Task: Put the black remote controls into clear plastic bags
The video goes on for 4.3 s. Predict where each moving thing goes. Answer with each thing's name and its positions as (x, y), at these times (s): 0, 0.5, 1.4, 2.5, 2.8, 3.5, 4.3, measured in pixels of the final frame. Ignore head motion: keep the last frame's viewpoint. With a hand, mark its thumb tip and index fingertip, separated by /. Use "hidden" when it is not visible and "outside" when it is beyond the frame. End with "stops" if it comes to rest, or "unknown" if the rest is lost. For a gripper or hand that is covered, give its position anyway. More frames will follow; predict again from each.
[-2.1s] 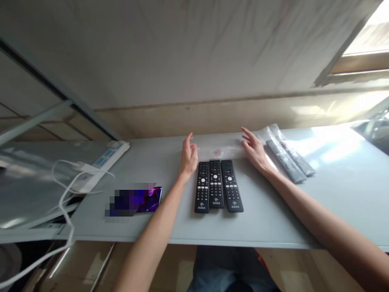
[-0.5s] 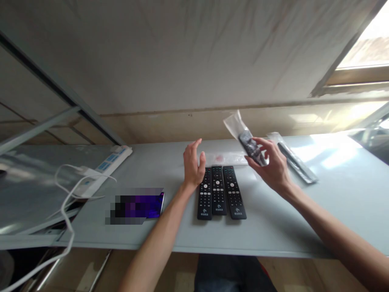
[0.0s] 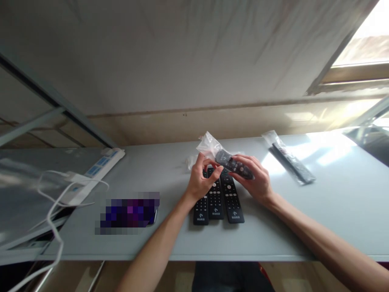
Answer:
black remote control: (234, 165) (230, 165) (227, 158) (233, 162) (232, 161) (223, 152) (198, 151)
clear plastic bag: (219, 153) (215, 158) (215, 155) (222, 156) (222, 156) (227, 136) (232, 149)
left hand: (222, 167)/(215, 158) (220, 161)/(217, 154) (211, 159)/(206, 156) (210, 162)/(207, 152) (205, 158)/(203, 154) (205, 155)/(205, 151) (200, 154)/(200, 150)
right hand: (232, 172)/(231, 158) (231, 172)/(229, 157) (248, 155)/(242, 162) (256, 154)/(251, 158) (256, 155)/(253, 159) (248, 115)/(251, 121) (256, 149)/(261, 146)

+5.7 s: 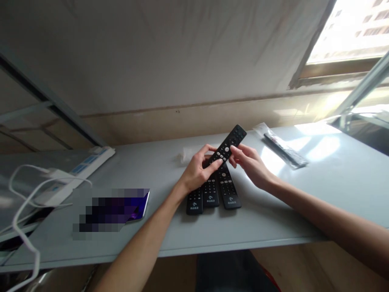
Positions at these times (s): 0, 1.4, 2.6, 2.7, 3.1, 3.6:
black remote control: (226, 151) (249, 182) (240, 184) stops
black remote control: (286, 150) (286, 150) (241, 128) (234, 143) (226, 156) (226, 142)
clear plastic bag: (279, 144) (279, 144) (227, 121) (220, 142) (213, 157) (216, 144)
left hand: (225, 159)/(221, 155) (212, 160)/(208, 173) (213, 158)/(213, 164) (216, 159)/(215, 161) (218, 152)/(215, 165) (207, 146)/(209, 144)
right hand: (231, 146)/(235, 160) (239, 171)/(259, 183) (244, 139)/(242, 121) (240, 147)/(234, 131) (235, 157)/(227, 141) (251, 133)/(250, 147)

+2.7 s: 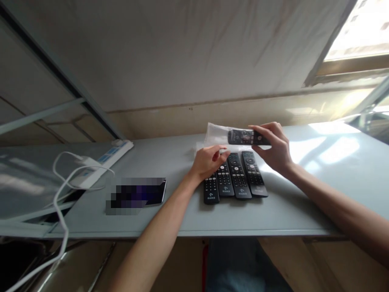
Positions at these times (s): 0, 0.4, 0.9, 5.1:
black remote control: (248, 137) (240, 149) (241, 136) (216, 132)
clear plastic bag: (235, 135) (230, 148) (232, 136) (239, 143)
left hand: (229, 151)/(227, 154) (232, 145)/(229, 157) (223, 139)/(223, 138) (208, 134)/(205, 139)
right hand: (253, 142)/(248, 126) (248, 151)/(242, 135) (265, 127)/(263, 141) unknown

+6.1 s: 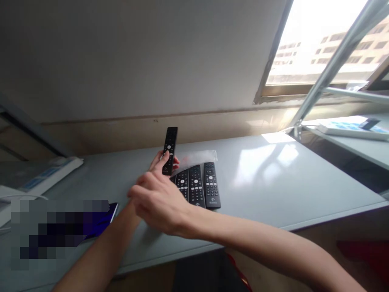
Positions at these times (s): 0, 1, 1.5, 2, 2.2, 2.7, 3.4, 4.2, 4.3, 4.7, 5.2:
black remote control: (170, 150) (167, 154) (166, 155) (166, 155) (165, 154) (165, 154) (167, 153) (191, 158) stops
smartphone with purple screen: (74, 226) (83, 208) (205, 156) (257, 169) (273, 173) (266, 171) (256, 176) stops
left hand: (171, 151)/(171, 157) (171, 153)/(168, 159) (171, 154)/(168, 159) (169, 153)/(167, 159) (168, 154)/(167, 159) (169, 153)/(167, 158) (172, 153)/(168, 157) (194, 165)/(191, 163) (193, 165)/(190, 164) (192, 164)/(190, 167) (189, 163)/(189, 166)
right hand: (135, 205)/(131, 203) (95, 229)/(91, 215) (217, 174)/(215, 146) unknown

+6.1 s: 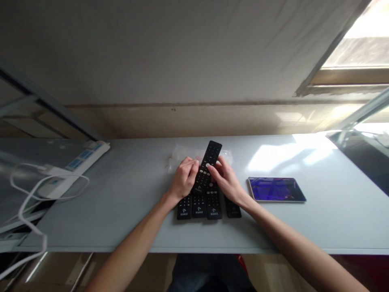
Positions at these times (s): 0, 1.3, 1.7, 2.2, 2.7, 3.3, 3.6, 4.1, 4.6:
black remote control: (207, 166) (207, 167) (207, 167) (211, 168) (259, 206) (234, 201) (230, 196) (235, 212) (235, 212)
left hand: (200, 162)/(198, 176) (198, 163)/(200, 153) (196, 162)/(197, 152) (193, 164)/(201, 165) (220, 195)/(233, 190) (215, 191)/(223, 192) (214, 186)/(220, 188) (213, 184)/(219, 183) (205, 174)/(206, 174)
right hand: (208, 167)/(208, 162) (208, 166)/(208, 163) (208, 166)/(208, 162) (215, 164)/(211, 160) (257, 191)/(258, 196) (232, 189)/(233, 180) (228, 188)/(227, 182) (224, 200)/(224, 209) (211, 172)/(211, 178)

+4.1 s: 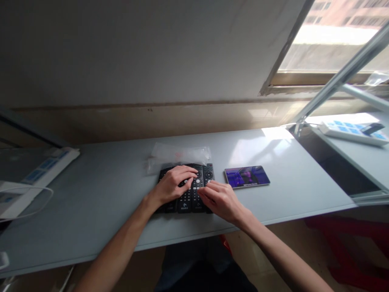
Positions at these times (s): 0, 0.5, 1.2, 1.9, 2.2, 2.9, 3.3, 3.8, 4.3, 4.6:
left hand: (192, 179)/(198, 178) (184, 170)/(186, 171) (189, 173)/(186, 178) (186, 172)/(188, 172) (185, 171)/(187, 173) (186, 172)/(190, 173) (188, 171)/(190, 172) (187, 169)/(190, 170) (187, 169)/(190, 170) (182, 169)/(187, 172)
right hand: (201, 192)/(203, 200) (188, 168)/(189, 173) (190, 174)/(191, 179) (190, 173)/(191, 176) (189, 175)/(190, 177) (189, 174)/(190, 177) (190, 175)/(191, 179) (189, 174)/(191, 178) (191, 174)/(192, 179) (194, 174)/(193, 178)

